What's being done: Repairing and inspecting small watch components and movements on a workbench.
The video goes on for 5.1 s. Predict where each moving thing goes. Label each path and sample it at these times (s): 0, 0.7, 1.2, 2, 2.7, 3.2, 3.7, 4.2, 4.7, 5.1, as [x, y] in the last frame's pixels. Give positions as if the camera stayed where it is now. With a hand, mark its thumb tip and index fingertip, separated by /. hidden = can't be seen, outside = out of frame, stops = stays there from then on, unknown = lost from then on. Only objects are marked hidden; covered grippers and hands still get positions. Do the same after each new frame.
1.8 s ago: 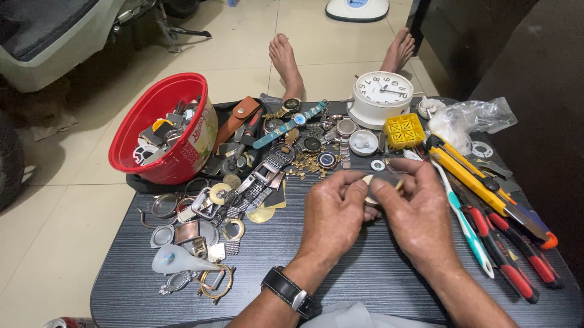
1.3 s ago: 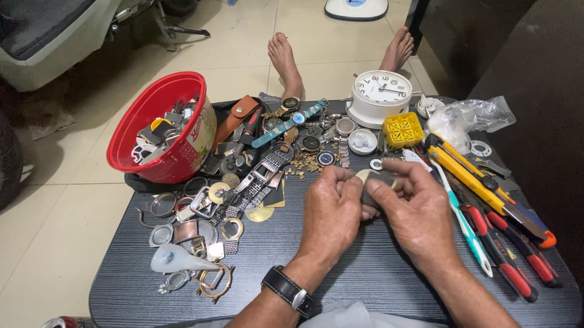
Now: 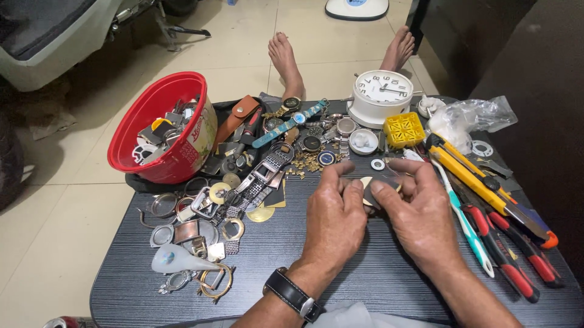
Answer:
round brass watch dial: [369, 190] [367, 189] [373, 200] [369, 192] [371, 186] [370, 194] [368, 183] [370, 196] [373, 194] [378, 198]
small dark sandpaper piece: [380, 190] [374, 190] [375, 184] [376, 186] [385, 178] [377, 188] [381, 184] [375, 189] [376, 186] [382, 184]
left hand: [358, 185]/[353, 166] [355, 185]/[353, 167] [358, 187]/[357, 172] [358, 186]/[353, 166] [371, 194]/[360, 168] [363, 186]/[362, 175] [362, 191]/[358, 170] [359, 186]/[352, 165] [358, 192]/[355, 165] [363, 196]/[356, 161]
right hand: [379, 190]/[390, 167] [378, 192]/[389, 163] [382, 181]/[392, 168] [378, 182]/[388, 169] [386, 178]/[399, 167] [376, 189]/[383, 169] [384, 184]/[391, 169] [378, 188]/[383, 169] [378, 180]/[388, 168] [386, 180]/[396, 169]

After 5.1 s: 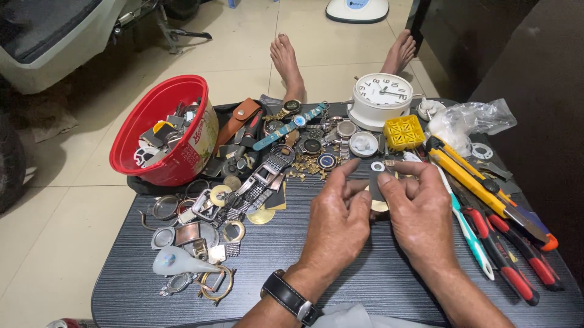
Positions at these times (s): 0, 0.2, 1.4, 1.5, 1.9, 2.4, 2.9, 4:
round brass watch dial: [377, 200] [370, 198] [368, 192] [369, 193] [374, 195] [376, 195] [370, 190] [370, 189]
left hand: [362, 198]/[355, 162] [358, 194]/[352, 162] [354, 193]/[351, 165] [354, 192]/[352, 167] [361, 197]/[356, 166] [368, 198]/[364, 176] [362, 193]/[365, 184] [359, 190]/[367, 181]
right hand: [384, 181]/[395, 171] [375, 188]/[385, 170] [377, 190]/[386, 170] [378, 192]/[387, 169] [386, 183]/[393, 167] [387, 180]/[399, 167] [384, 185]/[395, 170] [393, 176]/[405, 162]

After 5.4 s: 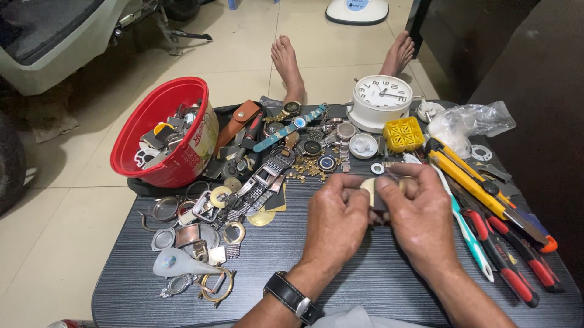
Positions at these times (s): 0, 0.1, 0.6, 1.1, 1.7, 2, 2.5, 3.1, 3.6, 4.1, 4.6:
left hand: [361, 195]/[366, 187] [368, 200]/[365, 178] [367, 197]/[368, 189] [356, 190]/[348, 167] [360, 194]/[370, 180] [360, 192]/[363, 184] [359, 190]/[365, 183] [357, 192]/[367, 187] [363, 193]/[369, 191] [349, 188]/[358, 180] [356, 191]/[364, 186]
right hand: [383, 186]/[391, 171] [390, 181]/[396, 172] [389, 183]/[395, 173] [380, 188]/[397, 167] [379, 184]/[389, 171] [376, 196]/[385, 169] [374, 194]/[384, 172] [379, 191]/[390, 170] [384, 183]/[394, 171] [406, 173]/[416, 165] [377, 197]/[387, 170]

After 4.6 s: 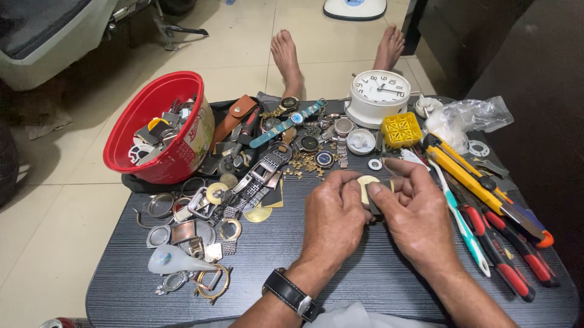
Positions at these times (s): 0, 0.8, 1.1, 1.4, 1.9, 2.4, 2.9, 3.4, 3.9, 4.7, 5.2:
small dark sandpaper piece: [379, 193] [379, 182] [374, 181] [374, 183] [382, 175] [374, 187] [387, 180] [382, 185] [382, 187] [375, 188] [383, 181]
left hand: [355, 186]/[363, 181] [360, 190]/[360, 176] [358, 186]/[362, 174] [359, 185]/[354, 165] [362, 188]/[357, 164] [357, 185]/[352, 163] [364, 186]/[366, 181] [360, 188]/[365, 180] [355, 192]/[355, 172] [350, 182]/[358, 172] [360, 187]/[371, 182]
right hand: [376, 192]/[386, 165] [375, 182]/[386, 166] [374, 182]/[382, 164] [376, 182]/[384, 163] [383, 168]/[393, 161] [372, 184]/[385, 162] [391, 169]/[405, 158] [383, 175]/[396, 162] [381, 180]/[398, 160] [368, 183]/[390, 162] [384, 171]/[395, 163]

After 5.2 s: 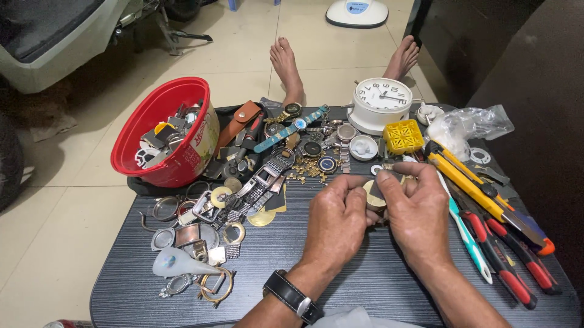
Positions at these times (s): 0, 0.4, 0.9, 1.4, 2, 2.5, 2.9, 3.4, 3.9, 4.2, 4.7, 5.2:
small dark sandpaper piece: [382, 187] [378, 197] [380, 202] [380, 189] [377, 194] [373, 195] [376, 191] [371, 201] [379, 191] [379, 189] [374, 194] [379, 191]
left hand: [360, 193]/[370, 188] [357, 182]/[370, 191] [359, 190]/[363, 185] [355, 190]/[366, 183] [351, 191]/[362, 173] [358, 193]/[356, 175] [357, 193]/[356, 174] [353, 189]/[351, 171] [356, 193]/[364, 177] [364, 195]/[364, 189] [357, 189]/[360, 180] [363, 192]/[358, 171]
right hand: [383, 177]/[395, 169] [376, 191]/[393, 169] [381, 191]/[393, 167] [381, 178]/[396, 171] [376, 184]/[385, 171] [376, 189]/[382, 174] [380, 185]/[387, 173] [372, 196]/[386, 169] [384, 191]/[386, 177] [380, 184]/[384, 172] [373, 194]/[384, 174] [374, 189]/[383, 173]

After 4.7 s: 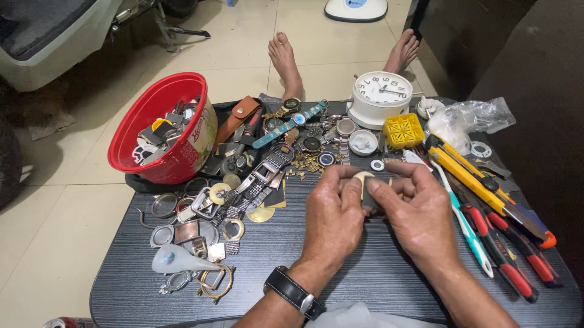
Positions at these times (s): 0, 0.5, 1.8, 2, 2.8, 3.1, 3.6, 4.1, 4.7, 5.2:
round brass watch dial: [365, 183] [373, 194] [364, 181] [367, 187] [372, 190] [366, 185] [344, 172] [349, 178] [354, 177] [356, 178]
small dark sandpaper piece: [375, 190] [380, 186] [383, 187] [378, 194] [383, 180] [377, 187] [373, 172] stops
left hand: [358, 184]/[361, 175] [364, 187]/[359, 166] [356, 184]/[360, 166] [366, 188]/[365, 181] [364, 188]/[367, 183] [360, 185]/[360, 178] [348, 185]/[336, 162] [351, 180]/[350, 175] [356, 182]/[355, 173] [357, 183]/[356, 174]
right hand: [374, 189]/[385, 169] [375, 184]/[384, 168] [379, 196]/[384, 173] [377, 185]/[375, 173] [385, 181]/[396, 167] [377, 192]/[387, 168] [397, 179]/[412, 147] [425, 201]/[435, 202] [433, 205]/[437, 216] [424, 194]/[422, 198]

